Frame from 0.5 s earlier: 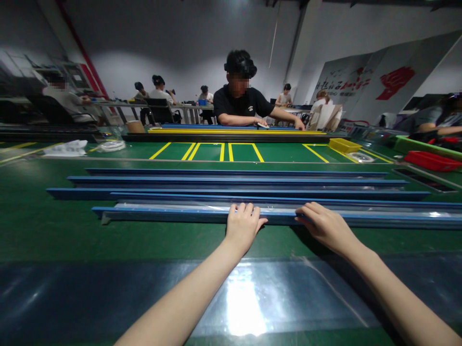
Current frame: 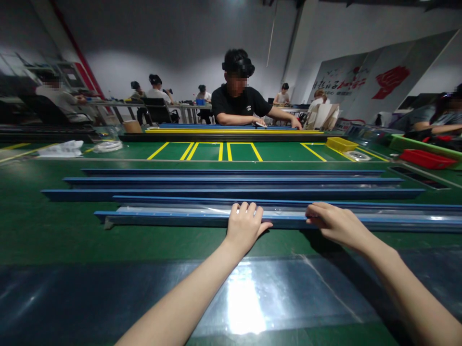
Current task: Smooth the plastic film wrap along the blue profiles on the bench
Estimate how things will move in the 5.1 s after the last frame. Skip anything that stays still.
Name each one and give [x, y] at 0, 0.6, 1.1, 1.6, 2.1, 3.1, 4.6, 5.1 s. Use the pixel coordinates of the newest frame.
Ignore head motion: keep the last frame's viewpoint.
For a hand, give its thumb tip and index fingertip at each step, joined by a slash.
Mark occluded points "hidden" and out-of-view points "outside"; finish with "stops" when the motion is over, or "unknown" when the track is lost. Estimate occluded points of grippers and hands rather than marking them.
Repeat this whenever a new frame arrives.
right hand: [313, 219]/[311, 222] [296, 223]/[292, 211] [294, 223]/[290, 210] [295, 223]/[289, 210] [294, 223]/[290, 210] [294, 222]/[290, 209] [294, 223]/[294, 216] [292, 220]/[294, 220]

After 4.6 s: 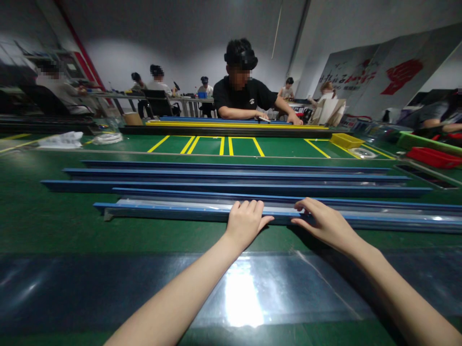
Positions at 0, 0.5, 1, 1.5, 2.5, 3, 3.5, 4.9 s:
blue channel profile with plastic film: [283, 210] [283, 209] [283, 210] [284, 210] [297, 213] stops
left hand: [273, 218]/[259, 212] [272, 218]/[258, 212] [272, 218]/[259, 213] [273, 218]/[258, 216] [272, 224]/[267, 209] [273, 225]/[260, 216] [273, 225]/[259, 218] [242, 221]/[235, 215]
right hand: [294, 219]/[295, 212] [293, 216]/[294, 217] [294, 216]/[293, 217] [294, 215]/[292, 217] [315, 218]/[318, 221] [303, 219]/[313, 221] [293, 220]/[300, 222] [292, 221]/[288, 219]

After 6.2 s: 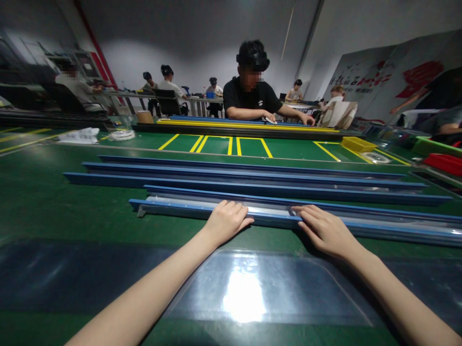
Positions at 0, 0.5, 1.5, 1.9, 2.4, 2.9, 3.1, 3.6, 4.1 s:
blue channel profile with plastic film: [302, 217] [303, 217] [303, 218] [305, 217] [306, 221] [297, 218] [295, 218] [286, 217] [281, 218]
left hand: [253, 220]/[241, 217] [252, 220]/[242, 216] [252, 220]/[245, 213] [251, 220]/[245, 213] [237, 221]/[234, 212] [206, 212]/[201, 206] [199, 211]/[194, 204] [188, 210]/[183, 206] [188, 210]/[182, 207]
right hand: [300, 224]/[295, 221] [300, 224]/[294, 219] [299, 224]/[292, 219] [299, 223]/[291, 216] [278, 220]/[277, 218] [243, 216]/[246, 213] [233, 213]/[237, 211] [224, 212]/[228, 212] [224, 212]/[229, 212]

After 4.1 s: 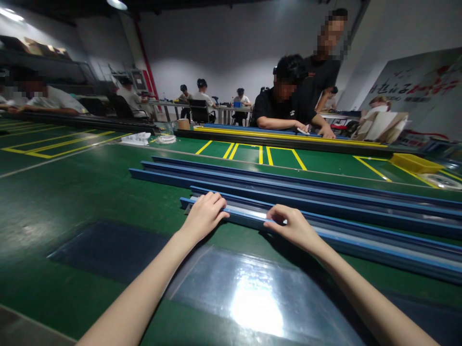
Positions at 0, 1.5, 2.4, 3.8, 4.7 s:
blue channel profile with plastic film: [332, 238] [325, 241] [318, 244] [295, 240] [326, 240]
left hand: [228, 214]/[223, 211] [226, 220]/[219, 218] [205, 207]/[203, 217] [183, 196]/[186, 204] [227, 203]/[227, 200]
right hand: [265, 222]/[268, 222] [265, 230]/[270, 232] [262, 236]/[266, 238] [202, 227]/[209, 221] [317, 230]/[315, 222]

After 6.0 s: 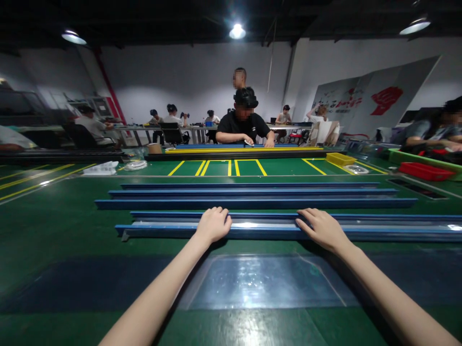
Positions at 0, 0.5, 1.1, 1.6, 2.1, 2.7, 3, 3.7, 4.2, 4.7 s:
blue channel profile with plastic film: [274, 228] [266, 228] [265, 228] [251, 224] [247, 217] [248, 210] [247, 207] [247, 201] stops
left hand: [228, 216]/[226, 217] [215, 215]/[214, 217] [251, 217]/[247, 219] [228, 213]/[229, 212] [225, 208]/[225, 207] [224, 204]/[224, 200] [223, 201]/[223, 198] [216, 197]/[219, 194] [216, 195]/[218, 192] [235, 181]/[237, 176]
right hand: [298, 221]/[297, 214] [291, 216]/[293, 219] [272, 216]/[274, 220] [260, 217]/[260, 212] [288, 210]/[284, 201] [284, 206]/[279, 198] [281, 202]/[278, 196] [274, 198]/[272, 192] [269, 197]/[268, 193] [259, 182]/[259, 177]

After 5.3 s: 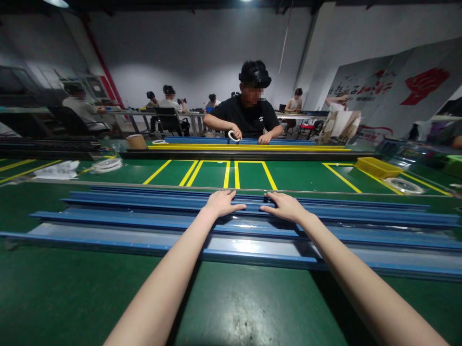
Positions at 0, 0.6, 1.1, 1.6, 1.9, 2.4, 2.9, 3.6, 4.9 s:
blue channel profile with plastic film: [249, 204] [249, 196] [253, 217] [247, 259] [238, 262] [236, 267] [209, 262] [183, 262] [164, 258]
left hand: [247, 206]/[236, 192] [234, 206]/[227, 185] [241, 244]/[230, 204] [232, 315]/[218, 259] [216, 314]/[209, 263] [206, 312]/[198, 264] [162, 297]/[163, 255] [206, 298]/[211, 273] [205, 270]/[209, 260]
right hand: [261, 208]/[264, 197] [257, 203]/[268, 192] [281, 247]/[296, 219] [274, 329]/[291, 280] [256, 332]/[276, 288] [293, 333]/[292, 276] [409, 314]/[396, 296] [327, 290]/[327, 293] [316, 287]/[313, 283]

